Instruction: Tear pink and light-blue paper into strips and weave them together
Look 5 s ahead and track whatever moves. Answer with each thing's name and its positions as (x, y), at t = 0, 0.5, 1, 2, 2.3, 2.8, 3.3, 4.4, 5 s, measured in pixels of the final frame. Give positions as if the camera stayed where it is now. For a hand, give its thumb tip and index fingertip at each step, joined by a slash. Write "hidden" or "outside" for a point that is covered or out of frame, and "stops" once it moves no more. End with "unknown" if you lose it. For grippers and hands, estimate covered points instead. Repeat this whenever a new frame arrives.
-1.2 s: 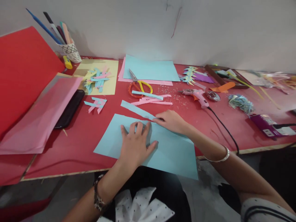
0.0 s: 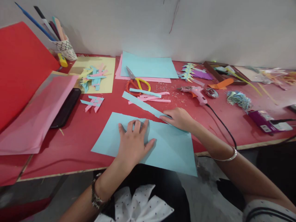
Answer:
light-blue paper sheet with a torn edge: (148, 144) (148, 144) (148, 144) (148, 143) (148, 143) (148, 143) (147, 144) (152, 150) (134, 112)
long light-blue paper strip: (149, 109) (152, 112) (157, 108) (156, 111) (157, 111) (158, 110) (164, 104) (182, 108) (182, 108)
right hand: (160, 117)/(168, 121) (166, 122)/(174, 126) (171, 123)/(179, 127) (176, 124)/(184, 130) (177, 122)/(184, 130) (179, 123)/(186, 129) (183, 118)/(189, 124) (144, 133)/(136, 116) (144, 94)/(143, 91)

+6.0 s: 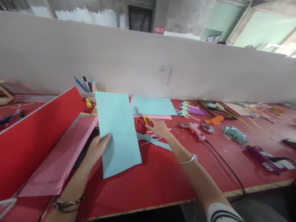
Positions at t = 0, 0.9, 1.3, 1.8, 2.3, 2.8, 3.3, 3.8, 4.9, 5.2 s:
light-blue paper sheet with a torn edge: (117, 133) (119, 125) (121, 119) (119, 116) (119, 115) (118, 119) (118, 119) (120, 120) stops
scissors with red and yellow handles: (143, 120) (153, 108) (163, 131) (157, 140) (156, 141) (158, 140) (157, 140) (158, 140) (159, 141) (161, 139)
left hand: (111, 134)/(113, 134) (113, 130)/(116, 129) (117, 130)/(118, 134) (115, 130)/(118, 132) (114, 131)/(115, 136) (116, 133)/(119, 134) (115, 134)/(116, 135) (118, 134)/(121, 135) (121, 136)/(120, 147) (121, 135)/(120, 142)
right hand: (146, 127)/(148, 125) (153, 114)/(152, 115) (163, 136)/(158, 137) (157, 155)/(149, 139) (155, 155)/(150, 142) (158, 151)/(150, 144) (155, 151)/(154, 148) (157, 150)/(156, 148) (158, 149)/(159, 149) (161, 145)/(159, 147)

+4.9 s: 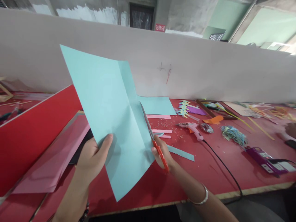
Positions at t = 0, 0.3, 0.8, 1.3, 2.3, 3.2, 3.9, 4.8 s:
light-blue paper sheet with a torn edge: (113, 118) (115, 118) (100, 111) (104, 112) (102, 108) (91, 105) (96, 112) (110, 119)
left hand: (113, 135)/(112, 146) (113, 134)/(113, 141) (104, 134)/(102, 142) (110, 135)/(109, 145) (113, 138)/(112, 150) (102, 138)/(100, 147) (109, 140)/(107, 145) (118, 143)/(121, 142)
right hand: (152, 148)/(155, 148) (155, 144)/(155, 147) (146, 157)/(151, 145) (149, 151)/(153, 147) (149, 149)/(151, 148) (148, 156)/(151, 149) (152, 155)/(152, 149) (153, 151)/(147, 147)

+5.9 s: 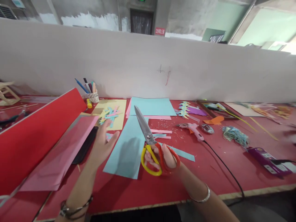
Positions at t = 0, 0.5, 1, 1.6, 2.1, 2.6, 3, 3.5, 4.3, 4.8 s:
light-blue paper sheet with a torn edge: (128, 148) (128, 148) (128, 148) (128, 148) (130, 146) (128, 143) (96, 127) (126, 129) (143, 107) (143, 107)
long light-blue paper strip: (178, 152) (178, 152) (178, 152) (178, 152) (178, 152) (178, 152) (178, 152) (178, 152) (178, 152) (165, 154)
scissors with red and yellow handles: (152, 143) (143, 149) (162, 129) (159, 132) (161, 132) (168, 112) (153, 117) (155, 122) stops
left hand: (118, 130)/(113, 119) (127, 129)/(128, 132) (127, 141)/(127, 144) (112, 120)/(114, 115) (124, 151)/(118, 136) (116, 147)/(113, 135) (86, 146)/(82, 158) (114, 146)/(115, 142) (121, 163)/(124, 159) (131, 169)/(137, 163)
right hand: (164, 143)/(153, 157) (153, 152)/(144, 166) (159, 135)/(155, 139) (158, 135)/(154, 142) (161, 135)/(156, 143) (165, 120)/(168, 120) (156, 121)/(154, 122) (136, 140)/(141, 144) (157, 143)/(158, 136) (169, 153)/(166, 154)

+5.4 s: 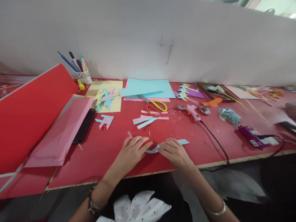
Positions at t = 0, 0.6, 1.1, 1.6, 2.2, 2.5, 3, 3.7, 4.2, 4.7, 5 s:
long light-blue paper strip: (163, 146) (154, 149) (148, 148) (142, 148) (142, 148) (145, 148) (146, 149) (148, 148) (151, 148) stops
left hand: (144, 148)/(151, 144) (137, 153)/(139, 154) (128, 152)/(126, 155) (124, 153)/(120, 157) (124, 151)/(118, 157) (118, 152)/(113, 158) (117, 154)/(121, 150) (138, 175)/(135, 156) (152, 173)/(146, 151) (154, 175)/(150, 150) unknown
right hand: (161, 150)/(157, 152) (145, 156)/(144, 153) (142, 149)/(143, 153) (135, 151)/(137, 153) (135, 149)/(140, 152) (135, 150)/(140, 152) (135, 150)/(140, 152) (145, 148)/(147, 151) (152, 148)/(152, 151) (161, 147)/(161, 151) (168, 148)/(167, 151)

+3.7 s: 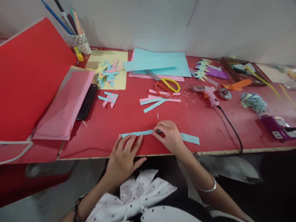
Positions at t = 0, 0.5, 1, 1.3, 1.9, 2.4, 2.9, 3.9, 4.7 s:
long light-blue paper strip: (158, 132) (160, 132) (160, 132) (160, 132) (160, 132) (148, 131) stops
left hand: (144, 155)/(142, 137) (159, 154)/(153, 134) (160, 156)/(158, 133) unknown
right hand: (152, 131)/(154, 134) (159, 131)/(159, 134) (170, 131)/(170, 134) (177, 132)/(175, 136) (183, 134)/(181, 135) (162, 132)/(159, 134) (161, 133)/(161, 135) (173, 134)/(170, 136) (174, 130)/(177, 136)

